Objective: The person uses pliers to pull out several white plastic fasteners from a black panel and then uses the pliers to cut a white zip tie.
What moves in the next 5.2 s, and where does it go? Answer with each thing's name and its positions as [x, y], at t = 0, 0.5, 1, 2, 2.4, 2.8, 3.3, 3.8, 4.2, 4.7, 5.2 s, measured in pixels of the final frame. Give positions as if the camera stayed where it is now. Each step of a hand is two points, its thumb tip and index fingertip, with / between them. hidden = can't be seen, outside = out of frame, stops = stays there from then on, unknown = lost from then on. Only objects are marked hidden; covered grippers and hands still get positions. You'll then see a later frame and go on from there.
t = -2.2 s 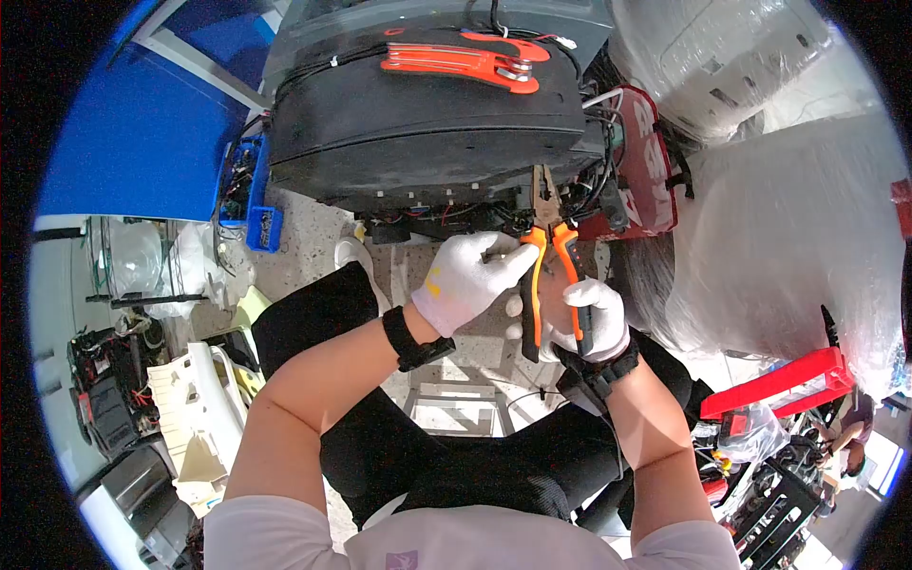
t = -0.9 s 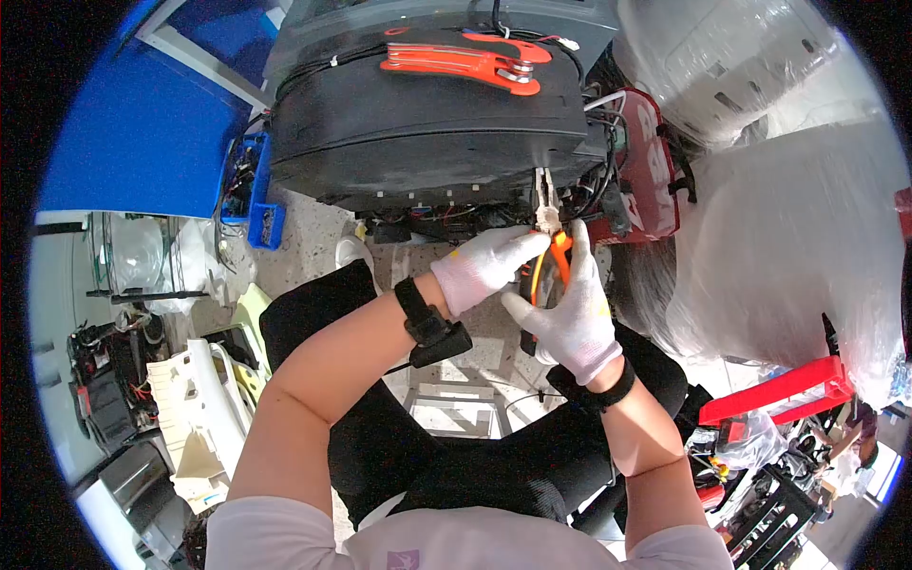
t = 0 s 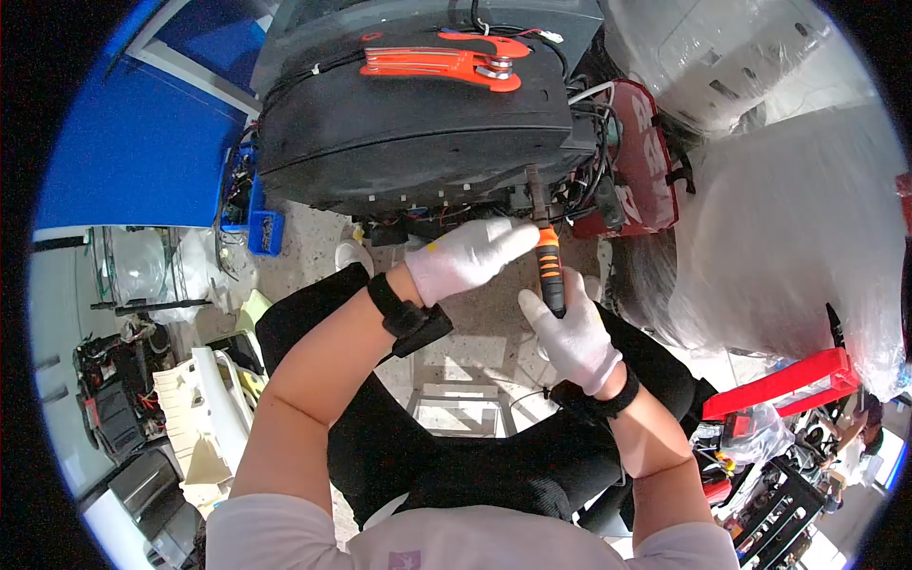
left hand: [529, 253]/[527, 250] [540, 255]/[552, 257] [533, 251]/[547, 257] [547, 246]/[553, 259] [534, 230]/[550, 236] [557, 242]/[549, 246] [545, 231]/[565, 240] [520, 214]/[510, 248] [554, 212]/[533, 244] [502, 167]/[505, 199] [508, 168]/[515, 190]
right hand: [525, 298]/[549, 285] [521, 302]/[561, 273] [576, 282]/[513, 289] [564, 268]/[532, 272] [534, 300]/[527, 300] [529, 298]/[584, 268] [585, 268]/[519, 269] [537, 288]/[576, 266] [549, 287]/[594, 256] [545, 298]/[557, 285] [556, 290]/[545, 295]

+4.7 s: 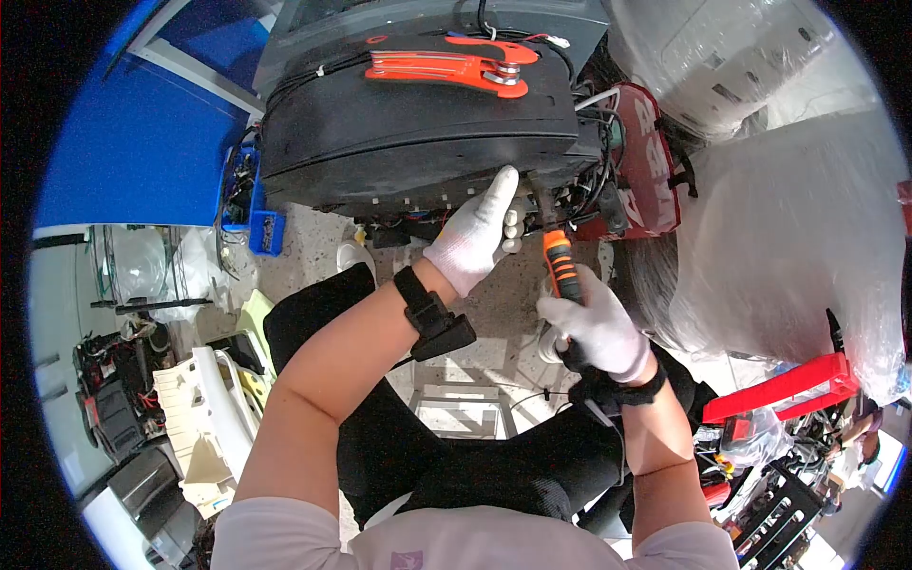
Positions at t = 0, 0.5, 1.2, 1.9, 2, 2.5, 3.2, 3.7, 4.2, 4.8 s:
orange and black pliers: [559, 252] [558, 255] [548, 255] [558, 254] [556, 256] [540, 254] [555, 252] [537, 255] stops
left hand: [507, 171]/[509, 203] [513, 172]/[520, 194] [542, 230]/[556, 249] [552, 233]/[553, 240] [560, 240]/[552, 243] [537, 230]/[561, 240] [542, 208]/[553, 219] [529, 207]/[549, 216] [530, 201]/[552, 210] [531, 204]/[543, 213]
right hand: [549, 302]/[560, 289] [561, 295]/[549, 299] [584, 276]/[540, 279] [532, 302]/[576, 277] [532, 305]/[575, 277] [567, 278]/[528, 286] [535, 298]/[574, 276] [554, 297]/[536, 291] [570, 285]/[528, 298] [537, 301]/[564, 288]

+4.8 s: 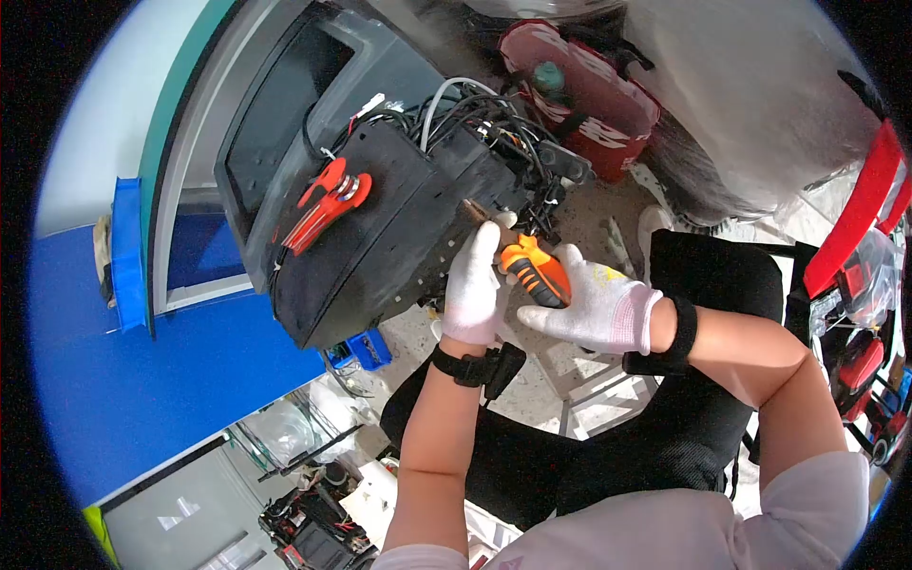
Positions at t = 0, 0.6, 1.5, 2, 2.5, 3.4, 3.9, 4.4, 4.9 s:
orange and black pliers: [523, 258] [512, 264] [518, 266] [516, 259] [520, 257] [564, 244] [578, 232] [556, 253] [550, 294]
left hand: [483, 227]/[508, 219] [470, 227]/[503, 217] [474, 225]/[504, 216] [462, 221]/[502, 214] [455, 214]/[482, 201] [457, 206]/[466, 207] [458, 202]/[465, 203] [463, 210]/[467, 221] [462, 205]/[459, 230]
right hand: [534, 309]/[571, 268] [536, 291]/[512, 329] [545, 261]/[527, 295] [519, 309]/[539, 312] [542, 321]/[561, 286] [569, 322]/[560, 284] [580, 306]/[566, 271] [560, 334]/[555, 296] [553, 355]/[552, 336]

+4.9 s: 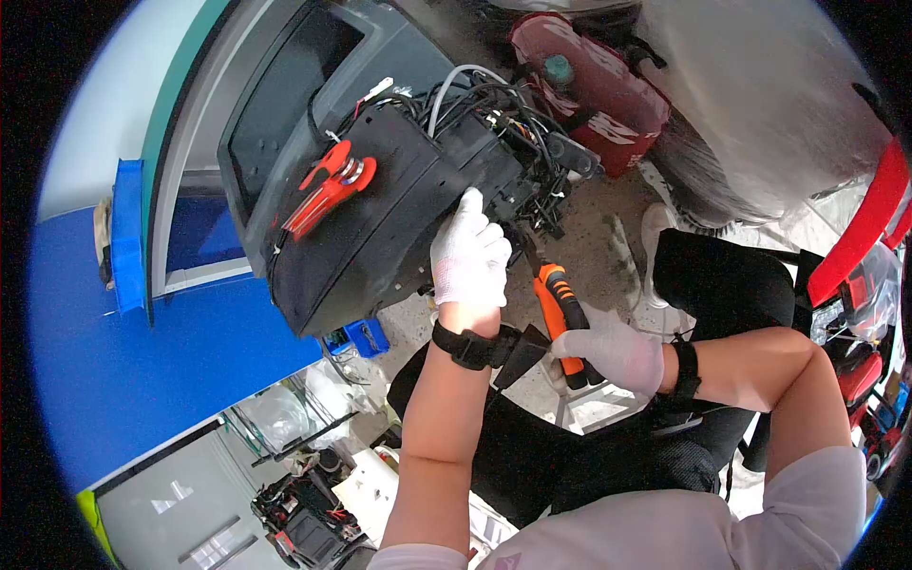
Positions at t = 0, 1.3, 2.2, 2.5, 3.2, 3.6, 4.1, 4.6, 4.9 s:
left hand: [467, 194]/[463, 219] [466, 189]/[480, 191] [468, 203]/[471, 208] [478, 190]/[473, 200] stops
right hand: [554, 350]/[553, 331] [561, 339]/[555, 332] [563, 330]/[559, 332] [563, 331]/[561, 334] [563, 328]/[556, 332] [565, 336]/[557, 334] [564, 335]/[560, 338] [567, 338]/[560, 337] [571, 341]/[561, 338]

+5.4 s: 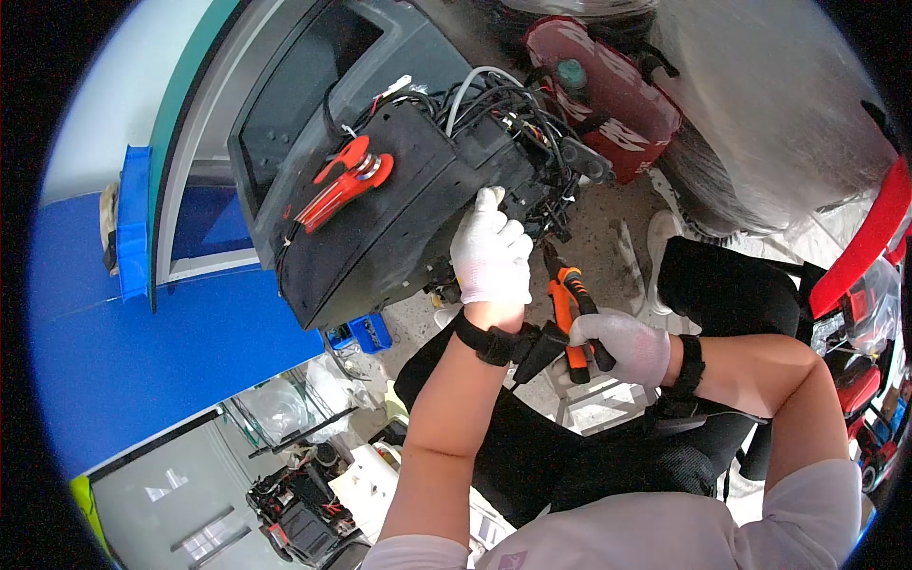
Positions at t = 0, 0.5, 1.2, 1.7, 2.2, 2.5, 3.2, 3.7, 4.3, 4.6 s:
right hand: [573, 334]/[565, 337] [573, 328]/[571, 341] [573, 329]/[567, 338] [573, 331]/[565, 335] [578, 316]/[573, 324] [576, 329]/[568, 327] [576, 331]/[568, 331] [580, 342]/[575, 340] [575, 332]/[568, 332] [576, 331]/[571, 331]

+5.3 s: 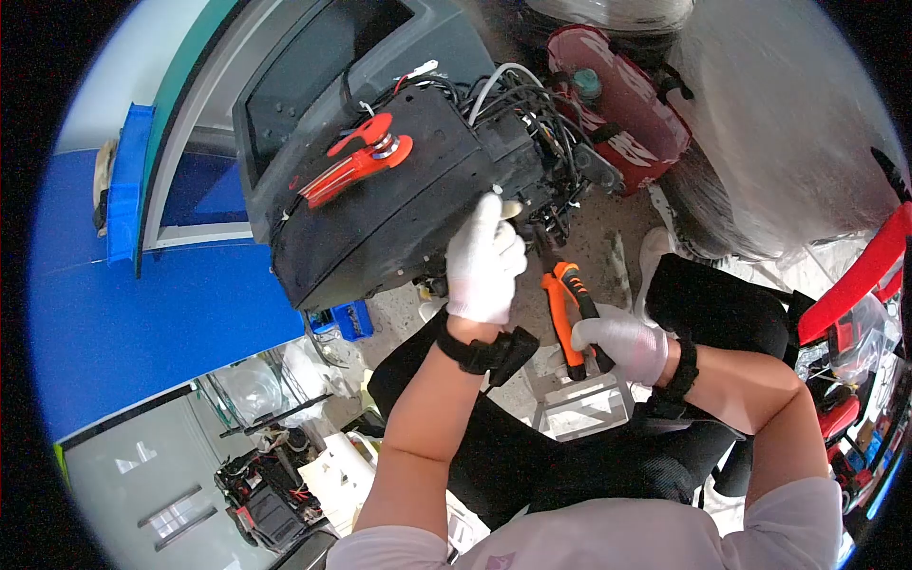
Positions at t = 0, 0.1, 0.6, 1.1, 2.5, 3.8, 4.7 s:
orange and black pliers: [563, 284] [556, 284] [547, 272] [535, 265] [538, 262] [540, 256] [546, 245]
left hand: [484, 201]/[509, 212] [466, 207]/[486, 222] [535, 280]/[520, 269] [531, 284]/[521, 275] [535, 284]/[519, 280] [541, 253]/[561, 259] [552, 236]/[555, 252]
right hand: [574, 336]/[569, 335] [574, 343]/[568, 337] [571, 340]/[542, 320] [567, 329]/[542, 315] [561, 303]/[534, 306] [562, 264]/[539, 288] [543, 307]/[578, 247]

